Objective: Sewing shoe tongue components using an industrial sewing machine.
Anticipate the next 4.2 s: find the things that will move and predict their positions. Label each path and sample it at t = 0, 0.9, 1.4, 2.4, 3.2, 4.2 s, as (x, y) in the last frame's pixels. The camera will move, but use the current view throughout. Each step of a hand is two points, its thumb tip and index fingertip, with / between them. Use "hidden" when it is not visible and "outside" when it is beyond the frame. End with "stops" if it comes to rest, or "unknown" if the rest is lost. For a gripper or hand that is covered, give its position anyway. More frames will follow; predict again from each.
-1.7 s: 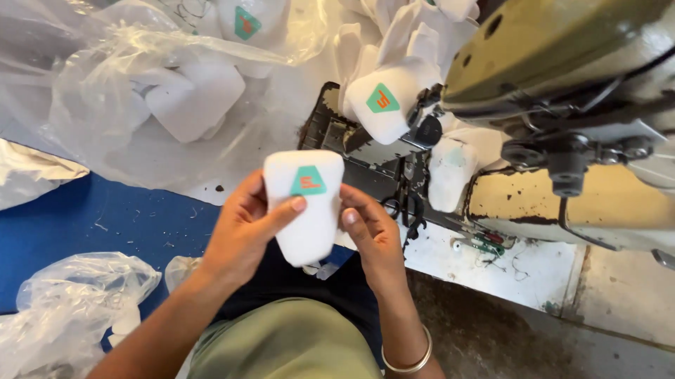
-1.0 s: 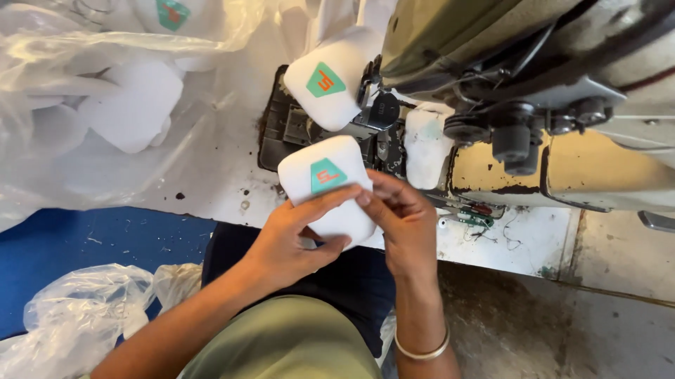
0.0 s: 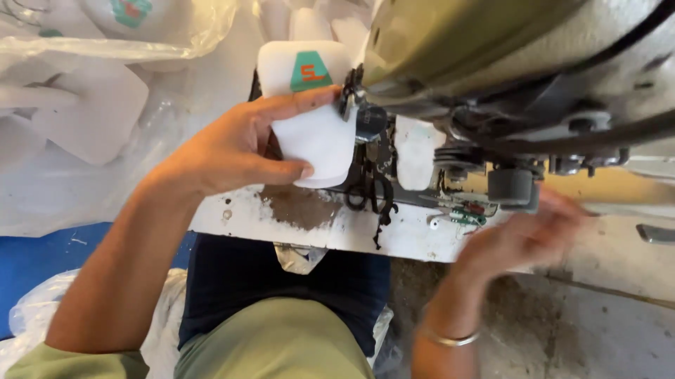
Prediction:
white shoe tongue with teal logo: (309, 114) (288, 98) (304, 121) (331, 99) stops
white shoe tongue with teal logo: hidden hidden hidden (137, 132) (317, 258) (318, 124)
left hand: (308, 167)/(334, 86) (282, 123)/(262, 85) (322, 173)/(315, 134) (126, 179)/(111, 168) (317, 308)/(334, 282) (341, 183)/(350, 108)
right hand: (534, 192)/(527, 200) (351, 133)/(374, 156) (355, 148)/(378, 157) (318, 230)/(320, 216) (354, 284)/(344, 265) (628, 219)/(666, 233)

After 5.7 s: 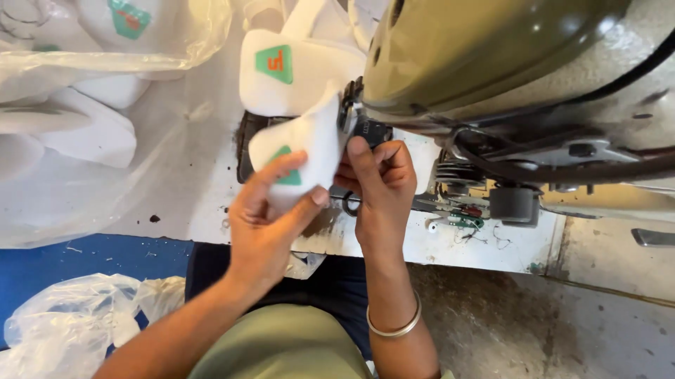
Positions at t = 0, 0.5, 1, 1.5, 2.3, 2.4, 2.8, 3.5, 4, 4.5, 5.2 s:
white shoe tongue with teal logo: (298, 149) (309, 124) (307, 91) (318, 105) stops
white shoe tongue with teal logo: hidden hidden hidden hidden (278, 216) (281, 229) (295, 240) (294, 242) (297, 246) (312, 204) (302, 142)
dark metal sewing machine lever: (654, 239) (654, 239) (628, 237) (659, 253) (659, 253) (659, 253) (659, 253) (659, 253) (659, 253) (659, 253) (625, 246)
left hand: (309, 191)/(292, 152) (313, 169)/(306, 133) (319, 126)/(316, 89) (224, 163)/(205, 132) (235, 274)/(233, 254) (244, 291)/(240, 258) (286, 286)/(304, 254) (297, 305)/(315, 262) (308, 303)/(312, 272) (339, 269)/(342, 211) (315, 203)/(325, 125)
right hand: (358, 143)/(376, 164) (376, 166)/(393, 166) (574, 211)/(603, 227) (355, 129)/(358, 115) (292, 244)/(271, 232) (303, 244)/(285, 233) (329, 268)/(315, 251) (323, 317)/(326, 307) (325, 325)/(333, 309) (354, 216)/(357, 197) (582, 226)/(614, 245)

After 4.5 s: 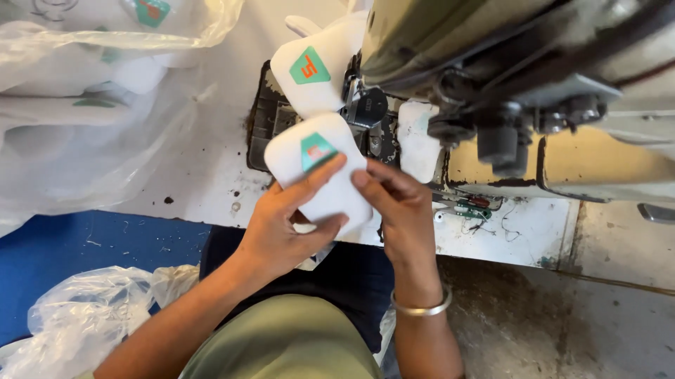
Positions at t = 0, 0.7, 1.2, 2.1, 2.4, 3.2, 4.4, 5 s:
white shoe tongue with teal logo: (320, 176) (311, 113) (319, 83) (291, 123) (299, 110) (318, 84) stops
white shoe tongue with teal logo: hidden hidden hidden hidden hidden hidden (324, 206) (310, 114)
dark metal sewing machine lever: (656, 213) (634, 218) (666, 218) (666, 218) (666, 218) (666, 218) (666, 218) (657, 215)
left hand: (344, 226)/(347, 167) (322, 157)/(331, 82) (307, 125)/(339, 50) (295, 150)/(284, 121) (317, 150)/(309, 112) (116, 143)/(121, 110) (343, 266)/(346, 210) (328, 169)/(334, 91)
right hand: (359, 179)/(362, 162) (588, 192)/(620, 209) (345, 128)/(363, 140) (352, 113)/(372, 135) (347, 123)/(371, 136) (591, 218)/(616, 221) (362, 216)/(360, 195) (615, 188)/(653, 203)

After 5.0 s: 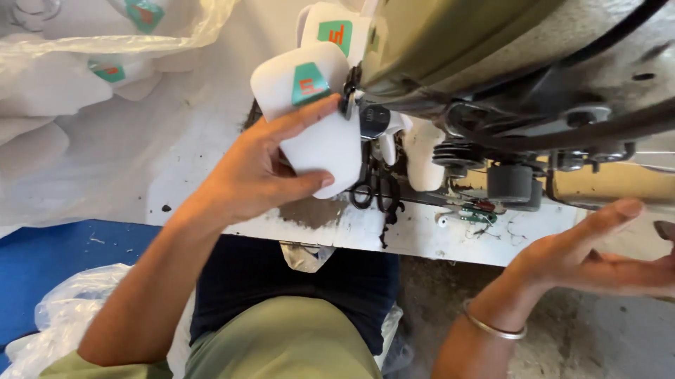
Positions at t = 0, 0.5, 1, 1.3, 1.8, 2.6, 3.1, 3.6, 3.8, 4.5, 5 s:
white shoe tongue with teal logo: (310, 120) (318, 102) (291, 67) (285, 99) (303, 115) (324, 92) stops
white shoe tongue with teal logo: hidden hidden hidden hidden hidden hidden (276, 206) (305, 242) (308, 229) (322, 148) (310, 130)
dark metal sewing machine lever: (664, 230) outside outside outside outside outside outside outside outside outside (657, 245)
left hand: (328, 182)/(335, 102) (314, 168)/(341, 81) (318, 131)/(319, 49) (282, 133)/(264, 98) (324, 165)/(317, 127) (46, 118)/outside (268, 264)/(261, 232) (295, 277)/(313, 250) (305, 262)/(319, 230) (353, 211)/(343, 131) (322, 196)/(335, 112)
right hand: (624, 206)/(663, 224) (424, 180)/(427, 180) (356, 134)/(379, 158) (359, 130)/(381, 155) (372, 153)/(393, 155) (520, 217)/(534, 220) (292, 264)/(282, 222) (338, 256)/(323, 241) (346, 253)/(341, 239) (396, 156)/(426, 146) (604, 217)/(635, 233)

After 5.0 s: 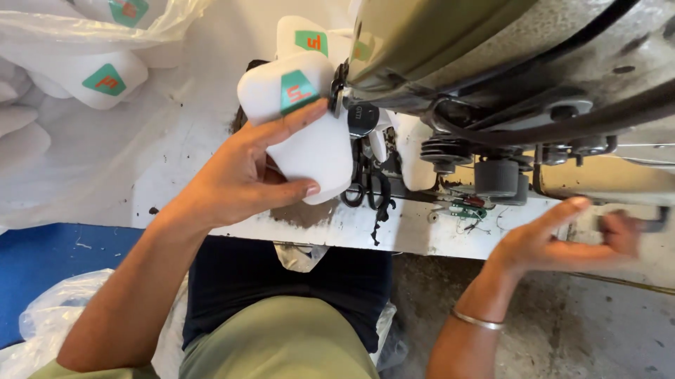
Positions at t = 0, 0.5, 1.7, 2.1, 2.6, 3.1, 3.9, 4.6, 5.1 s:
white shoe tongue with teal logo: (299, 126) (307, 90) (291, 111) (312, 90) (307, 95) (307, 95) (307, 95) (307, 95) hidden
white shoe tongue with teal logo: hidden hidden hidden (65, 78) (68, 101) (312, 279) (321, 246) (299, 121) (303, 111)
dark metal sewing machine lever: (636, 224) (643, 226) (643, 226) (625, 239) (658, 226) stops
left hand: (311, 187)/(321, 105) (290, 142)/(329, 66) (307, 155)/(302, 118) (277, 126)/(278, 94) (130, 120)/(25, 108) (293, 286)/(287, 242) (326, 265)/(337, 241) (324, 175)/(317, 93) (307, 160)/(322, 76)
right hand: (586, 201)/(616, 214) (340, 135)/(364, 154) (396, 162)/(426, 165) (570, 215)/(592, 227) (399, 211)/(413, 203) (325, 261)/(330, 227) (351, 244)/(345, 233) (574, 186)/(624, 197) (447, 177)/(458, 174)

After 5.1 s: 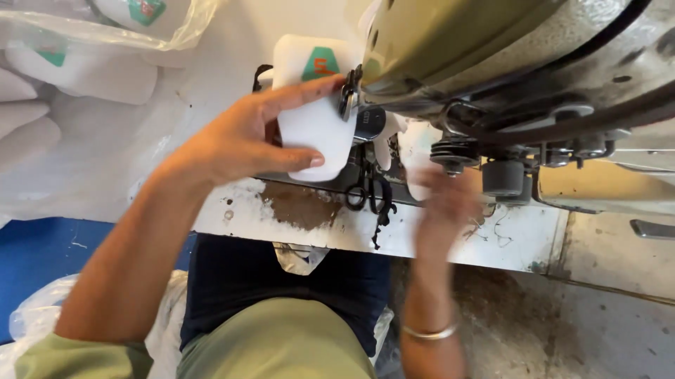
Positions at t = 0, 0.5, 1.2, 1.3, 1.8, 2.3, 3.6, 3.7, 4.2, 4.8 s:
white shoe tongue with teal logo: (315, 107) (290, 72) (295, 120) (298, 116) (304, 99) (319, 76) (319, 76) (319, 76) (319, 76) hidden
white shoe tongue with teal logo: (84, 66) (84, 66) (84, 66) (84, 66) (84, 66) (92, 93) (315, 133) (312, 127) (318, 109) (271, 92)
dark metal sewing machine lever: (652, 230) (652, 230) (652, 230) (652, 230) (617, 238) (620, 251) (642, 229) stops
left hand: (317, 155)/(333, 76) (328, 136)/(326, 59) (316, 178)/(308, 142) (317, 169)/(309, 129) (291, 122)/(299, 91) (102, 117)/(21, 87) (341, 184)/(336, 110) (335, 178)/(333, 103) (317, 161)/(343, 81) (321, 146)/(298, 84)
right hand: (448, 174)/(459, 172) (351, 130)/(370, 152) (342, 136)/(366, 154) (351, 140)/(370, 154) (560, 212)/(592, 227) (366, 200)/(386, 189) (579, 191)/(613, 203) (595, 203)/(625, 215) (391, 164)/(387, 168) (343, 140)/(368, 160)

